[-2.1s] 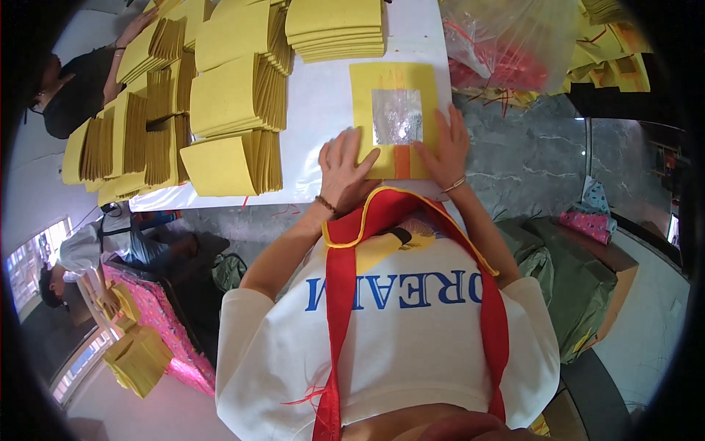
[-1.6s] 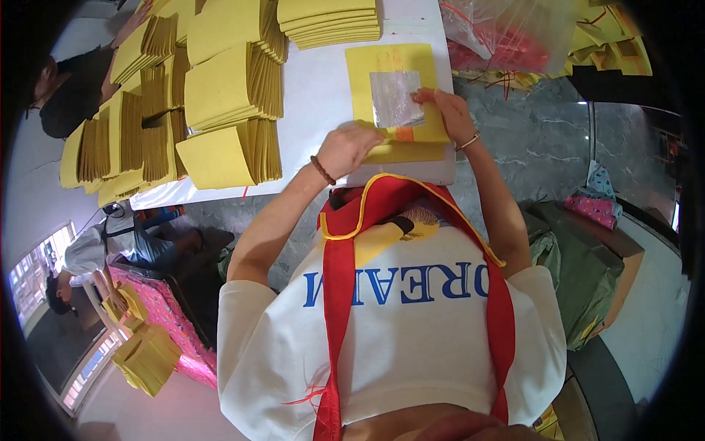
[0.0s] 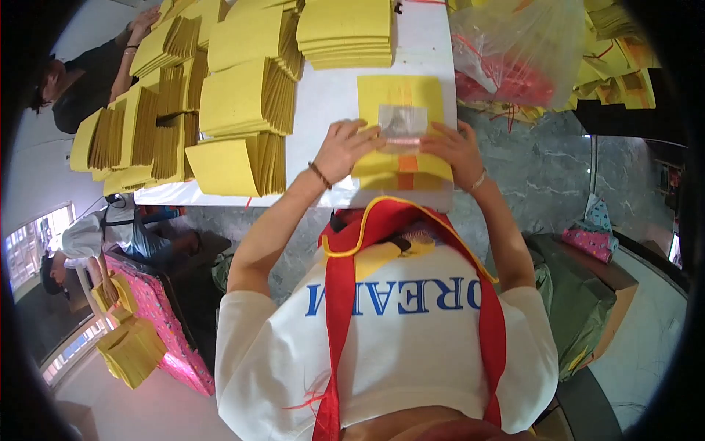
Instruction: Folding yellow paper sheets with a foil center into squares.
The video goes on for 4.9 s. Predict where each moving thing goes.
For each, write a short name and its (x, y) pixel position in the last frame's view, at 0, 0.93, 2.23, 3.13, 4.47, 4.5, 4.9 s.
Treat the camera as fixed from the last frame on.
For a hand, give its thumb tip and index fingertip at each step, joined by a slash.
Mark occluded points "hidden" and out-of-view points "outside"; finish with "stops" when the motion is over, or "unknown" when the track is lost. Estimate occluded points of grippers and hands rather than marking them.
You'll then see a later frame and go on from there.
yellow paper sheet with foil center: (402, 126) (398, 129) (395, 130) (381, 130) (237, 166) stops
left hand: (361, 148)/(381, 134) (370, 139)/(355, 117) (407, 157)/(411, 118) (356, 148)/(371, 118) (228, 170)/(230, 170) (229, 169)/(231, 170) (227, 167)/(223, 159)
right hand: (434, 158)/(425, 148) (423, 145)/(429, 123) (407, 144)/(418, 114) (486, 118)/(471, 108) (281, 184)/(271, 178) stops

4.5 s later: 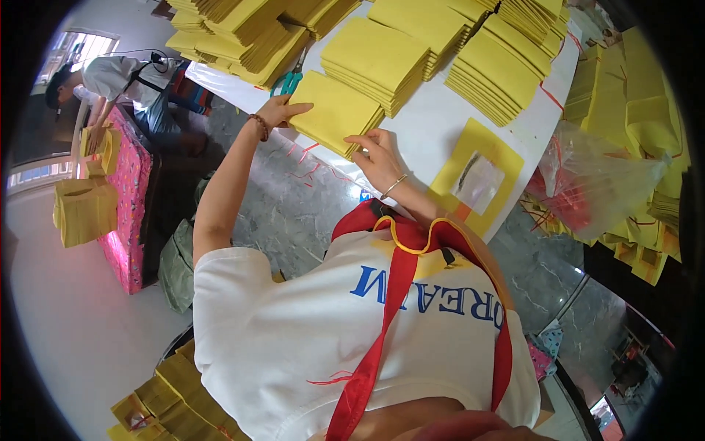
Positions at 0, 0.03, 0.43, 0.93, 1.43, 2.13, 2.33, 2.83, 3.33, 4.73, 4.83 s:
left hand: (309, 106)/(306, 107) (311, 105)/(307, 107) (312, 102)/(308, 93) (286, 73)/(282, 62) (437, 164)/(462, 159) (431, 175)/(460, 178) (426, 182)/(454, 189) (426, 182)/(452, 185) (432, 185)/(454, 185) (451, 170)/(447, 171) (450, 169)/(445, 170)
right hand: (353, 152)/(347, 141) (354, 152)/(348, 142) (356, 154)/(350, 140) (491, 172)/(491, 155) (492, 205)/(502, 193) (488, 200)/(501, 189) (487, 199)/(500, 188) (467, 206)/(471, 190) (470, 204)/(475, 187) (483, 206)/(483, 197) (483, 205)/(484, 196)

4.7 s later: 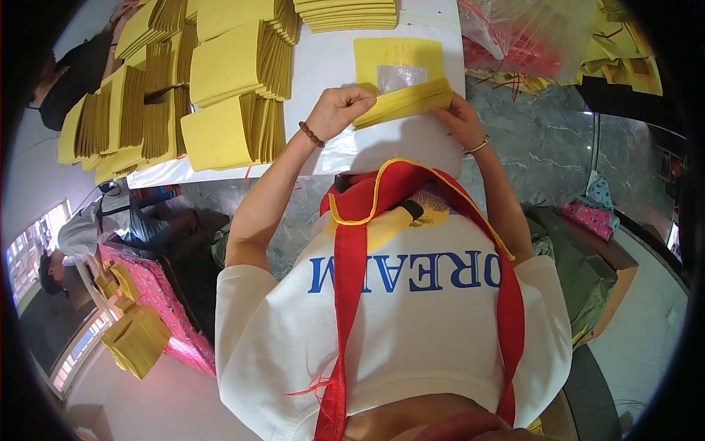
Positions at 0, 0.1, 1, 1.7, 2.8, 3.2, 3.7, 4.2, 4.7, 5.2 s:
yellow paper sheet with foil center: (401, 84) (401, 84) (399, 86) (405, 93) (396, 101) (396, 101) (398, 101) (393, 92) (389, 97) (192, 137)
left hand: (371, 102)/(371, 105) (370, 102)/(370, 105) (367, 101)/(372, 107) (364, 113)/(386, 102) (368, 118)/(342, 80) (366, 115)/(341, 77) (405, 120)/(403, 87) (395, 124)/(390, 86) (402, 123)/(412, 97) (192, 153)/(185, 129)
right hand: (434, 112)/(430, 103) (433, 111)/(429, 102) (442, 119)/(434, 93) (446, 119)/(442, 103) (424, 118)/(433, 93) (423, 117)/(431, 93) (423, 118)/(432, 93) (389, 125)/(398, 90) (434, 100)/(430, 71) (399, 82)/(389, 75)

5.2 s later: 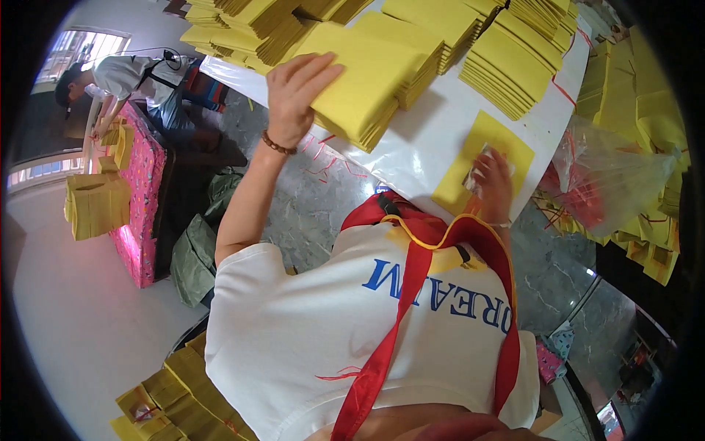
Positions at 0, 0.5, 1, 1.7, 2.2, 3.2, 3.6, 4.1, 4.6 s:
yellow paper sheet with foil center: (355, 77) (348, 100) (352, 101) (340, 86) stops
yellow paper sheet with foil center: (483, 168) (483, 168) (483, 168) (487, 176) (486, 175) (490, 159) stops
left hand: (323, 88)/(341, 65) (322, 112)/(345, 98) (337, 113)/(341, 87) (449, 158)/(466, 150) (449, 166)/(471, 168) (457, 153)/(456, 141) (458, 146)/(458, 112) (486, 172)/(503, 152) (477, 185)/(497, 156)
right hand: (493, 161)/(487, 150) (365, 137)/(364, 118) (371, 138)/(368, 122) (508, 186)/(518, 177) (502, 187)/(505, 177) (496, 186)/(515, 175) (498, 178)/(514, 168) (498, 177)/(512, 168) (478, 182)/(499, 165)

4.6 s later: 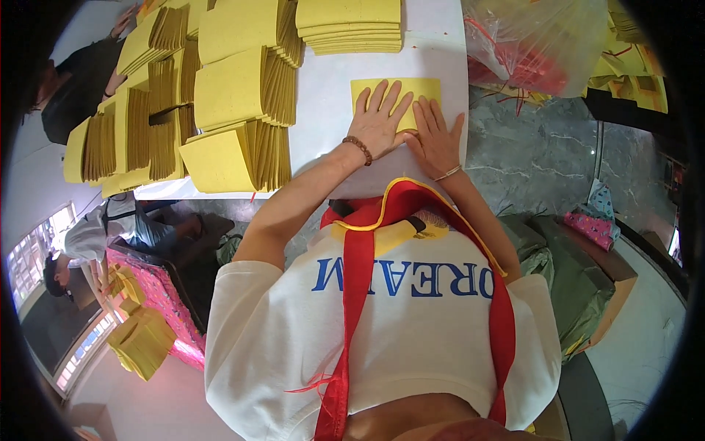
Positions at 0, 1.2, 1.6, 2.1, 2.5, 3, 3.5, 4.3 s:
yellow paper sheet with foil center: (397, 106) (194, 192) (237, 158) hidden hidden hidden hidden hidden
stack of folded yellow papers: (236, 159) (236, 159) (236, 159) (242, 161) (233, 171) (239, 214) (368, 126) (371, 86)
left hand: (409, 136)/(408, 97) (196, 203)/(183, 187) (247, 177)/(248, 155) (222, 154)/(232, 153) (222, 154)/(239, 146) (226, 214)/(224, 178) (348, 158)/(327, 90) (373, 125)/(303, 59)
right hand: (406, 135)/(416, 104) (377, 125)/(369, 119) (254, 150)/(272, 123) (271, 139)/(290, 110) (268, 144)/(282, 124) (292, 183)/(319, 129) (395, 167)/(420, 98) (417, 135)/(413, 93)

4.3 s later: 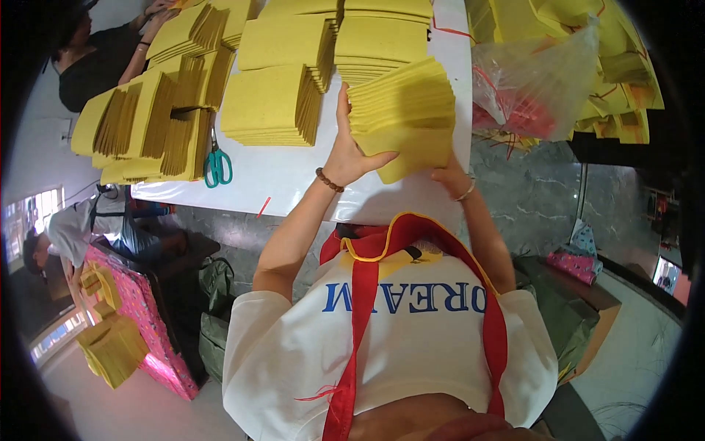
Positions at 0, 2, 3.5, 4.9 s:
stack of folded yellow papers: (402, 117) (426, 136) (399, 141) (414, 142)
left hand: (395, 153)/(340, 84) (416, 169)/(448, 90) (377, 160)/(369, 113) (371, 138)/(344, 86)
right hand: (427, 168)/(424, 131) (399, 151)/(426, 111) (413, 169)/(434, 117) (439, 144)/(429, 120)

